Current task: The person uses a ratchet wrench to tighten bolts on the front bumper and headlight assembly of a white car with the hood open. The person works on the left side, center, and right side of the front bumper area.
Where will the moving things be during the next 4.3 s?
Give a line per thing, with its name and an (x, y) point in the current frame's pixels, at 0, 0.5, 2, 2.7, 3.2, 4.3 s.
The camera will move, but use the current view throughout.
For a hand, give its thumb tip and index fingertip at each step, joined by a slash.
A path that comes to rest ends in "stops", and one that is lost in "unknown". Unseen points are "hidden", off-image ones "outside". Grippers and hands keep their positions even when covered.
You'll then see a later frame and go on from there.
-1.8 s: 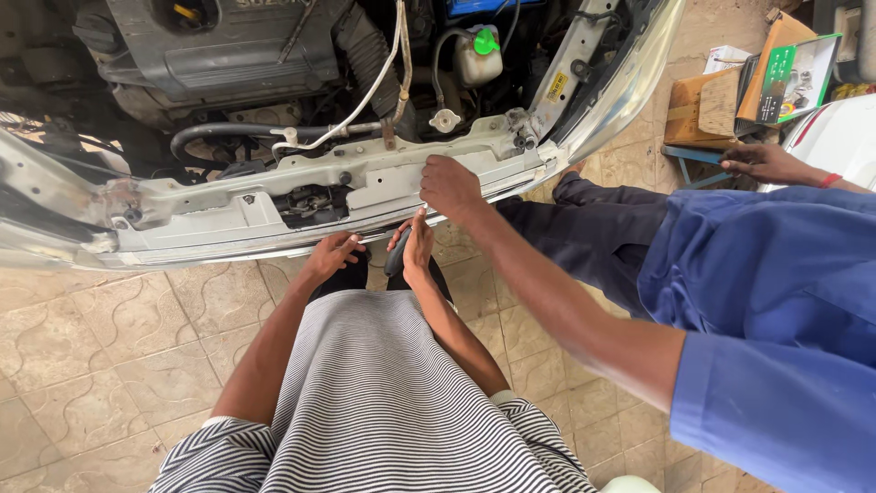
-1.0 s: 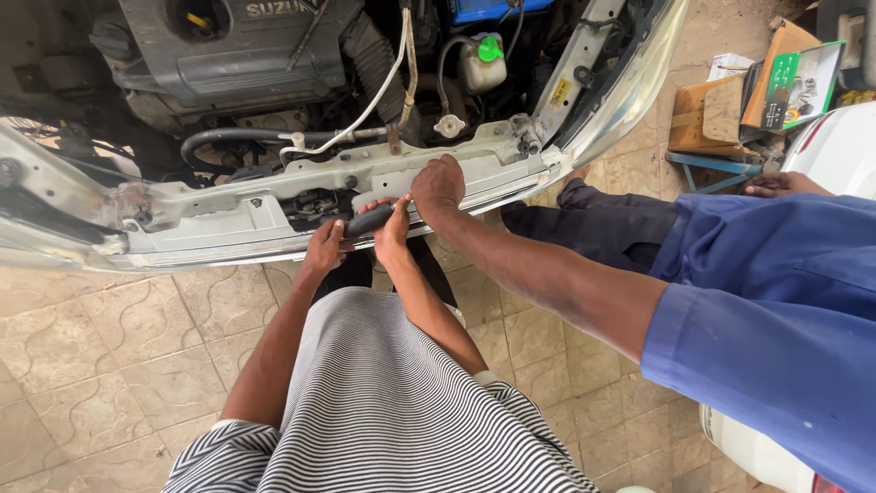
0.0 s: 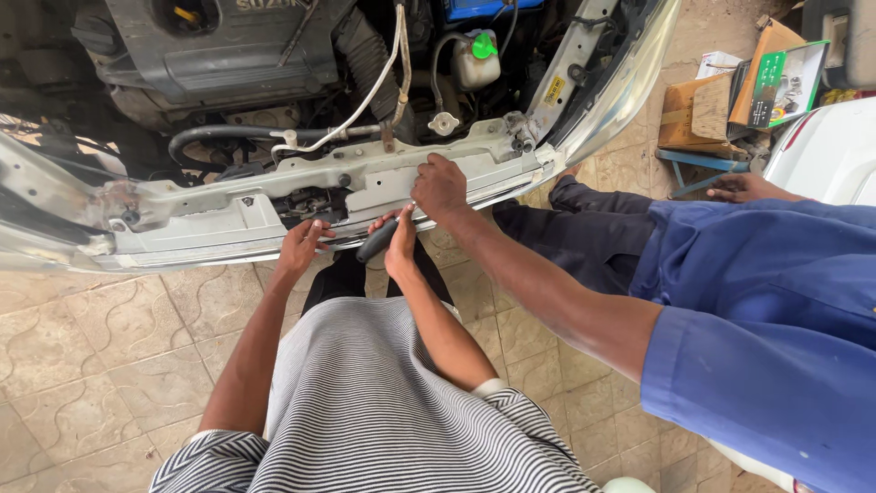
ratchet wrench with black grip: (400, 219) hidden (465, 271) stops
left hand: (318, 221)/(328, 225) (328, 235)/(335, 241) (311, 275)/(319, 277) (310, 277)/(316, 279) (310, 297)/(316, 300) (312, 287)/(319, 289)
right hand: (413, 205)/(391, 218) (457, 181)/(460, 185) (449, 167)/(435, 171) (433, 156)/(431, 176) (429, 151)/(431, 169) (431, 160)/(428, 179)

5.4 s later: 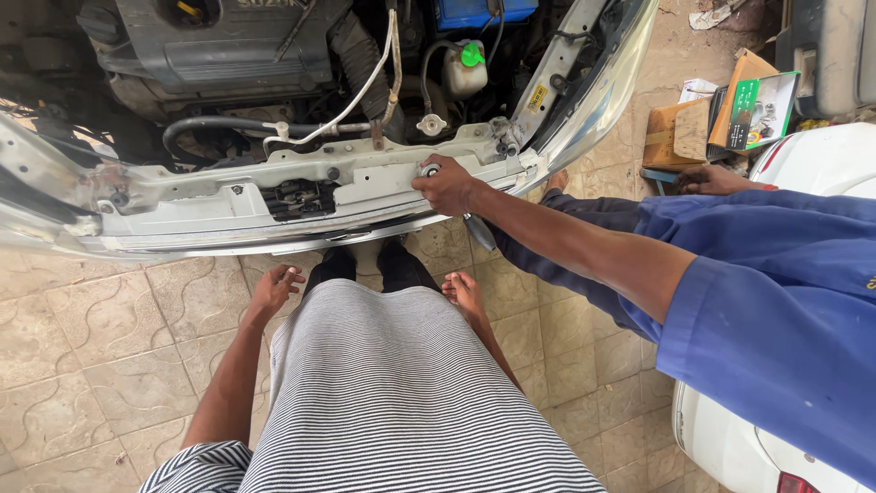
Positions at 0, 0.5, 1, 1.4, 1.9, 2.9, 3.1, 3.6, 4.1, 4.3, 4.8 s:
ratchet wrench with black grip: (465, 214) (465, 214) (465, 214) (465, 214) (564, 250) (596, 190) (600, 190) (596, 187) (582, 175) (558, 174) (515, 177)
left hand: (294, 267)/(299, 270) (291, 266)/(296, 269) (291, 264)/(295, 267) (314, 261)/(319, 263) (325, 276)/(329, 276) (451, 208)/(447, 202) (451, 210)/(448, 203) (455, 208)/(449, 202) (414, 231)/(415, 226) (426, 245)/(428, 243) (387, 243)/(389, 243)
right hand: (426, 155)/(429, 172) (442, 168)/(446, 174) (479, 248)/(479, 254) (470, 237)/(478, 239) (450, 215)/(450, 231) (457, 225)/(459, 252) (457, 224)/(459, 251) (459, 224)/(460, 251) (470, 210)/(463, 236) (460, 203)/(456, 231) (441, 207)/(440, 240)

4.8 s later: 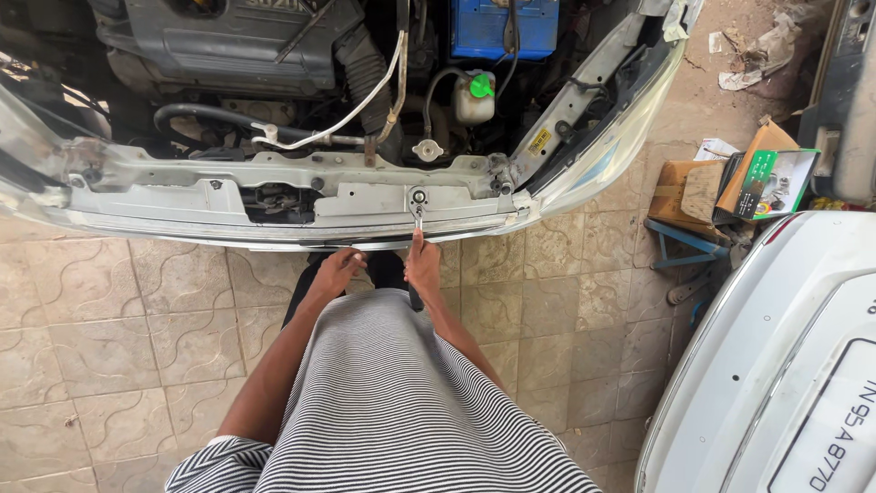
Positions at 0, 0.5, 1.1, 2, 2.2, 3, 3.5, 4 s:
ratchet wrench with black grip: (418, 245) (454, 223) (441, 234) (427, 241) (440, 235) (442, 246) (430, 323) (413, 338)
left hand: (359, 255)/(363, 255) (335, 264)/(340, 264) (350, 256)/(355, 257) (354, 256)/(358, 257) (365, 251)/(369, 251) (277, 141)/(278, 136) outside (192, 33)/(214, 49)
right hand: (418, 229)/(413, 262) (439, 218)/(458, 229) (435, 223)/(448, 248) (430, 227)/(425, 255) (433, 225)/(444, 252) (455, 246)/(444, 271) (454, 325)/(435, 352) (434, 333)/(412, 356)

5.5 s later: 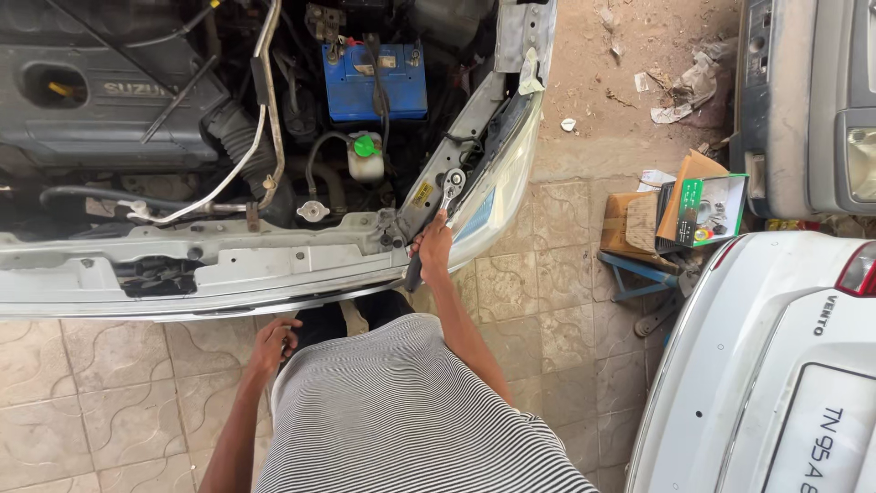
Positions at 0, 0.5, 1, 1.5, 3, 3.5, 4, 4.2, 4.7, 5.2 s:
ratchet wrench with black grip: (434, 230) (421, 216) (425, 214) (427, 212) (415, 186) (428, 212) (466, 244) (457, 267) (454, 334) (479, 282)
left hand: (285, 328)/(301, 322) (379, 254)/(377, 253) (397, 243)/(393, 258) (399, 246)/(395, 259) (377, 195)/(368, 210) (404, 247)/(401, 269) (359, 272)/(365, 279) (323, 276)/(332, 283) (318, 270)/(326, 276) (314, 273)/(317, 276)
right hand: (444, 209)/(427, 234) (439, 201)/(413, 218) (441, 197)/(418, 217) (442, 197)/(419, 218) (441, 178)/(411, 184) (444, 197)/(424, 221) (461, 227)/(459, 257) (456, 260)/(451, 268) (458, 336)/(438, 349) (483, 287)/(471, 301)

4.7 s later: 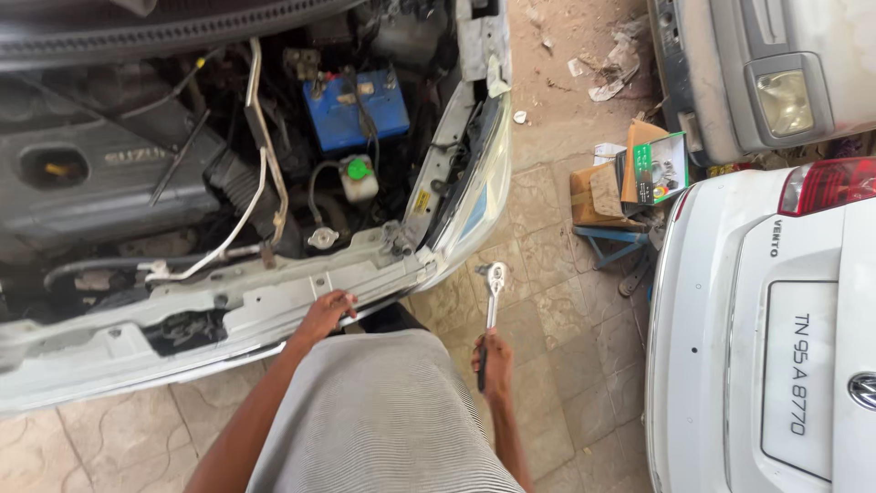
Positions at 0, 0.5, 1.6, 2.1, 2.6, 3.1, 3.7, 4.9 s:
ratchet wrench with black grip: (489, 326) (505, 274) (528, 111) (512, 115) (502, 110) (489, 101) (481, 99) (475, 92)
left hand: (351, 296)/(356, 301) (346, 300)/(347, 303) (362, 353)/(368, 357) (367, 314)/(371, 320) (363, 313)/(367, 319) (361, 312)/(366, 317) (465, 121)/(447, 130) (472, 94)/(452, 116)
right hand: (493, 327)/(477, 343) (510, 277)/(501, 292) (532, 104)/(526, 133) (515, 108)/(513, 141) (508, 98)/(494, 129) (493, 94)/(477, 126) (488, 90)/(462, 114) (508, 80)/(506, 53)

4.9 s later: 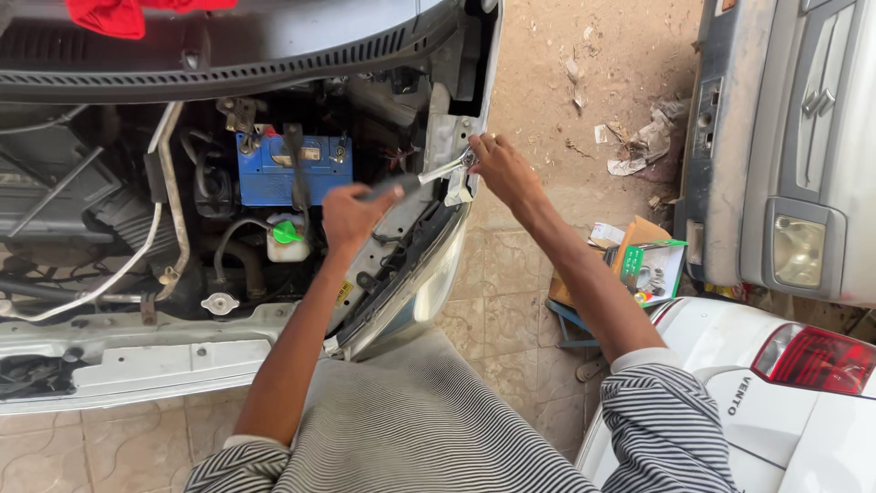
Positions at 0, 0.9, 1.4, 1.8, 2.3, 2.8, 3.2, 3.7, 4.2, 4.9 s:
ratchet wrench with black grip: (418, 179) (412, 168) (411, 149) (406, 150) (410, 175) (408, 173) (407, 160) stops
left hand: (402, 191)/(381, 204) (383, 157)/(375, 181) (390, 128)/(373, 142) (377, 134)/(369, 156) (382, 180)/(379, 202) (379, 172)/(377, 190) (378, 153)/(372, 178) (377, 151)/(366, 176) (379, 151)/(365, 178) (378, 148)/(361, 171)
right hand: (467, 168)/(472, 136) (446, 171)/(449, 144) (451, 146)/(467, 153) (452, 156)/(462, 146) (451, 161)/(460, 153) (449, 162)/(460, 156) (448, 153)/(460, 149) (452, 149)/(461, 148) stops

